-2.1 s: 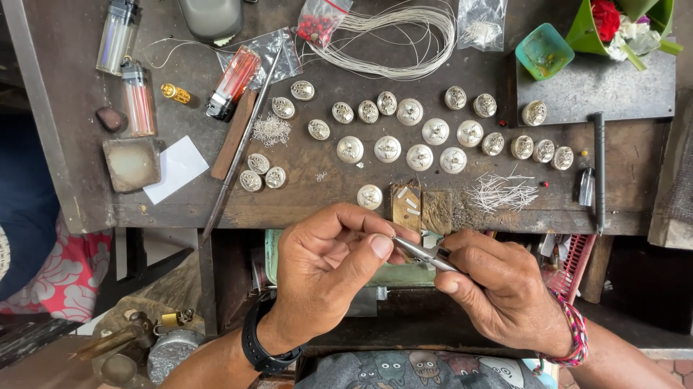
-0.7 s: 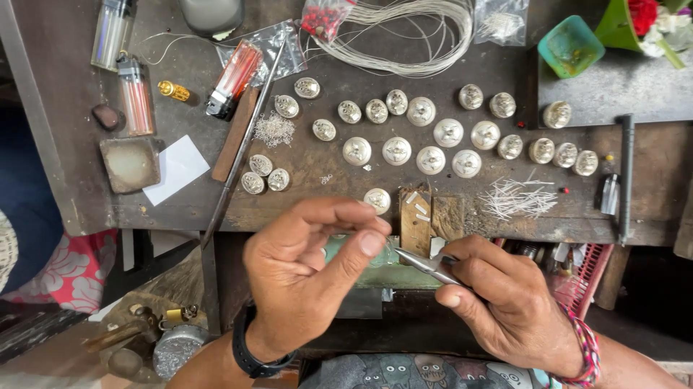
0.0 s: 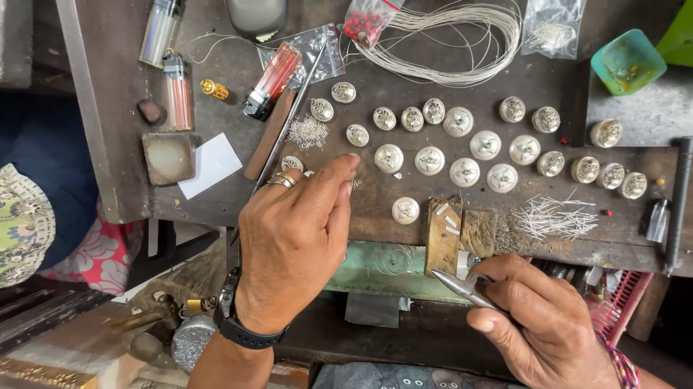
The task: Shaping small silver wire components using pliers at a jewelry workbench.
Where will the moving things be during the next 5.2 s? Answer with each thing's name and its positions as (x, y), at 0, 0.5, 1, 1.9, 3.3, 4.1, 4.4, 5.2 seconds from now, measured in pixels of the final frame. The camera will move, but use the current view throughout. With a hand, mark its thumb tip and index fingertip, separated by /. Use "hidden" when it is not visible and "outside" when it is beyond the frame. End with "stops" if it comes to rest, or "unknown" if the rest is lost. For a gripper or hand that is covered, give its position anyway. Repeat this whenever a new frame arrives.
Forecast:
steel needle-nose pliers: (470, 293) (669, 260) (659, 211) (591, 225) (532, 225) (542, 225) (542, 229) (552, 232)
left hand: (344, 187)/(354, 161) (423, 226)/(420, 214) (480, 272)/(487, 262) (484, 272)/(486, 259) (492, 279)/(492, 266) stops
right hand: (477, 319)/(485, 308) (635, 282)/(680, 306) (633, 224)/(675, 244) (602, 225)/(635, 253) (598, 250)/(586, 245) (556, 243)/(593, 248) (571, 243)/(593, 254) (582, 237)/(598, 255)

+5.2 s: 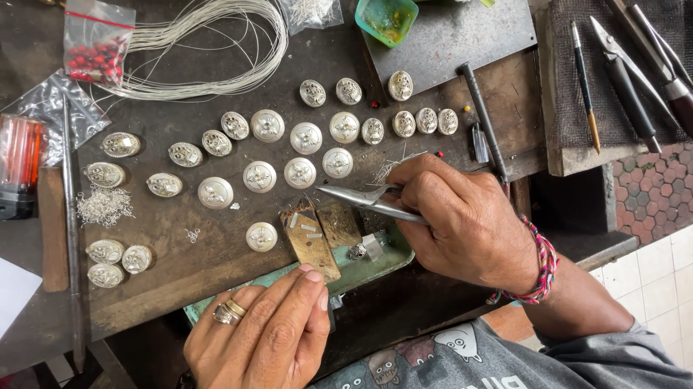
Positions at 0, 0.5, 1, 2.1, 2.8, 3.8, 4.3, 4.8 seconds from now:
steel needle-nose pliers: (376, 202) (424, 247) (395, 307) (402, 302) (310, 336) (316, 331) stops
small silver wire piece: hidden hidden (327, 310) (311, 341) (248, 332) (251, 331) (253, 336) (255, 342)
left hand: (318, 291)/(316, 269) (321, 321)/(317, 284) (320, 329)/(325, 299) (297, 340)/(303, 332) (209, 364)/(232, 343) (211, 365)/(234, 344) (216, 366)/(237, 348) (212, 376)/(235, 355)
right hand: (402, 195)/(417, 208) (364, 266)/(408, 259) (340, 296)/(385, 299) (356, 325)/(385, 292) (325, 353)/(357, 351) (329, 345)/(362, 349) (326, 359)/(365, 353) (329, 361)/(369, 350)

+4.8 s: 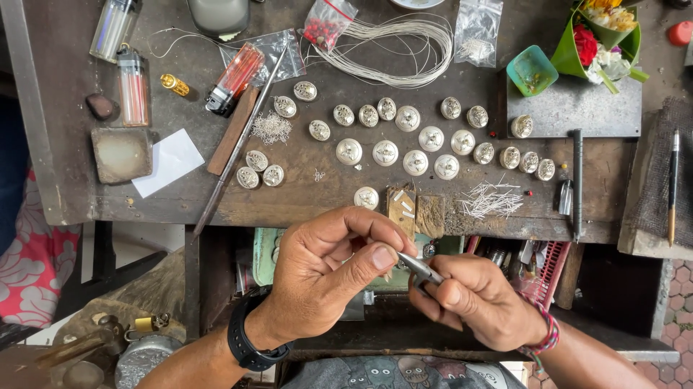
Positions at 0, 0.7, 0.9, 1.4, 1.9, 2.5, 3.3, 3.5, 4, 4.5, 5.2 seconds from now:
steel needle-nose pliers: (430, 276) (431, 270) (434, 272) (435, 272) (434, 274) (431, 274) (434, 261) (433, 259) (433, 261) (450, 265) (451, 266)
left hand: (390, 250)/(398, 248) (388, 247)/(396, 246) (390, 247)/(397, 245) (394, 253)/(399, 249) (392, 256)/(393, 248) (390, 254)/(393, 252) (401, 248)/(409, 240) (399, 249)/(408, 241) (393, 245)/(403, 242) (401, 253)/(409, 248) (409, 260)/(421, 247)
right hand: (446, 291)/(459, 308) (441, 289)/(443, 298) (453, 285)/(422, 312) (455, 287)/(460, 319) (443, 290)/(451, 306) (436, 292)/(446, 297) (435, 279)/(442, 263) (434, 277)/(446, 260) (436, 280)/(444, 271) (469, 284)/(483, 286) (473, 284)/(476, 291)

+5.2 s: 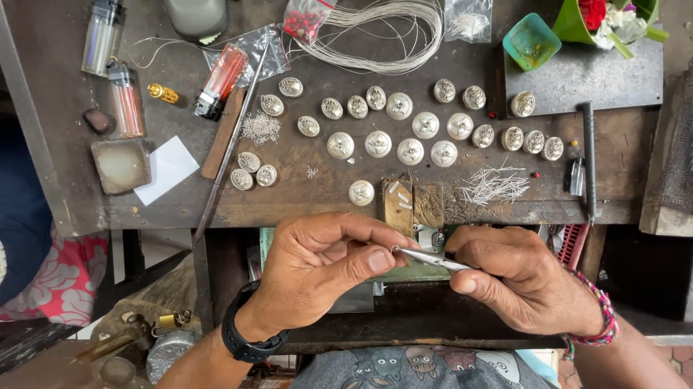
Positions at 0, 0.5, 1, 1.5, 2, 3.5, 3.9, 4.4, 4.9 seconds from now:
steel needle-nose pliers: (440, 261) (429, 262) (425, 263) (425, 262) (425, 262) (412, 266) (423, 271) (419, 270) (414, 272)
small silver wire piece: (394, 249) (387, 244) (383, 245) (382, 244) (382, 243) (372, 242) (375, 245) stops
left hand: (388, 259)/(402, 244) (385, 252)/(392, 241) (369, 241)/(392, 244) (369, 240)/(392, 243) (370, 240)/(392, 239) (361, 235)/(377, 238) (363, 245)/(372, 235) (360, 237)/(363, 237) (355, 240)/(357, 239)
right hand: (460, 280)/(468, 285) (441, 281)/(451, 286) (437, 283)/(451, 290) (435, 281)/(452, 289) (433, 282)/(448, 286) (426, 283)/(419, 308) (446, 280)/(466, 313) (439, 280)/(462, 310) (429, 288)/(440, 319)

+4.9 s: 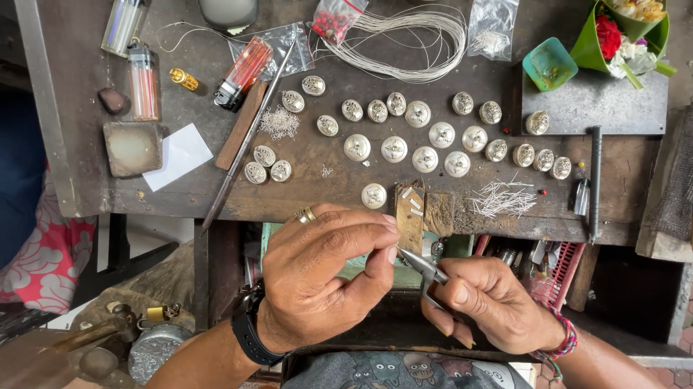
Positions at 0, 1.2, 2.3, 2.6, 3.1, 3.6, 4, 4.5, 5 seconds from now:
steel needle-nose pliers: (433, 274) (431, 271) (427, 272) (481, 271) (491, 257) (440, 246) (429, 250) (439, 256) (441, 260)
small silver wire piece: (397, 247) (387, 246) (389, 246) (410, 255) (446, 270) (404, 221) (394, 229) (401, 229) (404, 237)
left hand: (389, 237)/(392, 236) (383, 238)/(398, 247) (382, 234)/(389, 249) (412, 249)/(419, 265) (443, 266)/(443, 270) (398, 229)/(405, 229) (388, 226)/(397, 226) (404, 238)/(410, 213) (408, 242)/(411, 226)
right hand: (450, 291)/(455, 323) (450, 289)/(446, 321) (442, 287)/(447, 319) (444, 288)/(488, 291) (452, 275)/(500, 282) (456, 272)/(454, 251) (448, 275)/(442, 257) (462, 278)/(453, 279) (467, 284)/(458, 286)

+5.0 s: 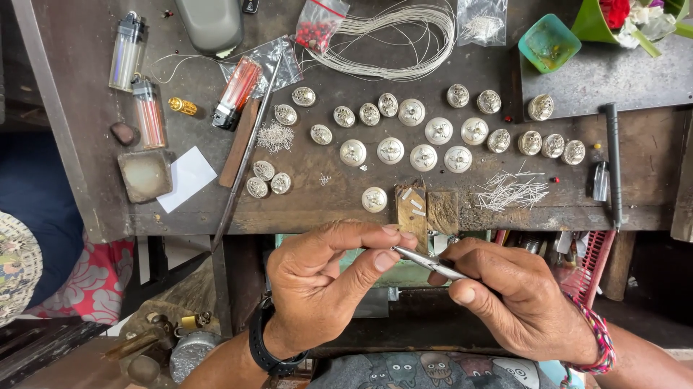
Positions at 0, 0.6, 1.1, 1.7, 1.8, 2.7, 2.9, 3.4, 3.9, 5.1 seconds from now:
left hand: (393, 254)/(394, 239) (392, 257)/(393, 241) (396, 259)/(397, 243) (387, 251)/(392, 238) (379, 252)/(387, 242) (376, 246)/(382, 247) (376, 246)/(382, 247) (391, 258)/(387, 227) (400, 260)/(399, 246) (393, 260)/(396, 245)
right hand: (462, 292)/(459, 292) (463, 292)/(453, 293) (463, 290)/(450, 292) (460, 288)/(458, 289) (457, 287)/(461, 286) (449, 285)/(456, 280) (448, 287)/(453, 280) (453, 285)/(456, 284) (454, 291)/(463, 290) (455, 294)/(458, 297)

